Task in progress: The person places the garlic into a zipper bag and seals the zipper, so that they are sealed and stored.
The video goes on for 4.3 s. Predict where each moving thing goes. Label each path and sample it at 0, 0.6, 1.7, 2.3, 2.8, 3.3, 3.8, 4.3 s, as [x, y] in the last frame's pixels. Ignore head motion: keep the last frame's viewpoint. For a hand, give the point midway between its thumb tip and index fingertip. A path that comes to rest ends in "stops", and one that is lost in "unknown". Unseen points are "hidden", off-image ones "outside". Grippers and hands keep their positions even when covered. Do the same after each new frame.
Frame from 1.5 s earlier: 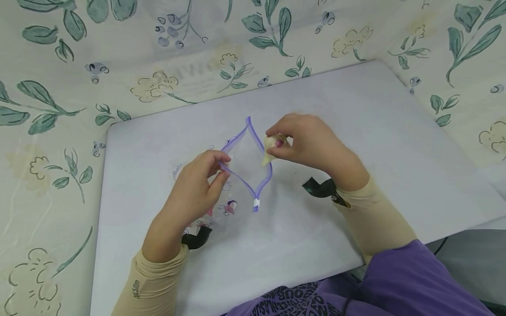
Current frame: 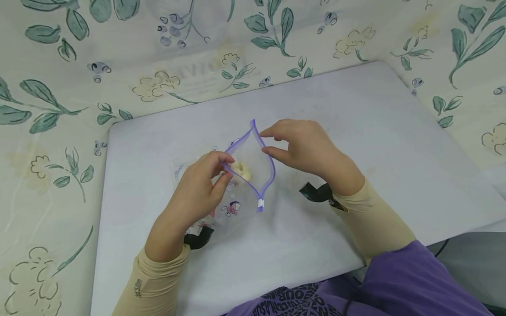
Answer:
clear printed zipper bag with purple zip: [228, 185] [227, 186] [235, 188] [245, 180] [246, 171] [246, 172] [244, 142] [247, 140]
left hand: [220, 169] [220, 169] [230, 181] [233, 174] [265, 224] [266, 210] [200, 174] [194, 174]
right hand: [250, 145] [252, 143] [257, 142] [268, 133] [282, 123] [282, 125] [294, 129] [292, 154]

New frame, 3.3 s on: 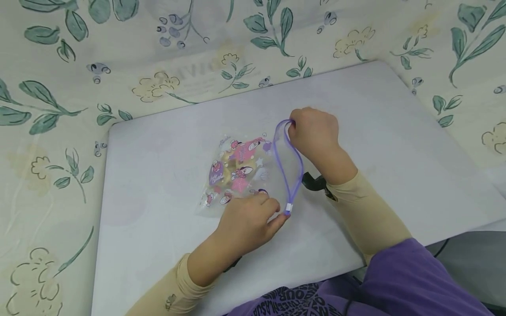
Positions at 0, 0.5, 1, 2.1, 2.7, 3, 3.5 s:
clear printed zipper bag with purple zip: [246, 172] [244, 143] [247, 140] [245, 143] [243, 148] [242, 150] hidden
left hand: [266, 211] [200, 175] [194, 174] [192, 198] [190, 203] [189, 203] unknown
right hand: [282, 125] [294, 129] [292, 154] [207, 194] [215, 196] [232, 193] unknown

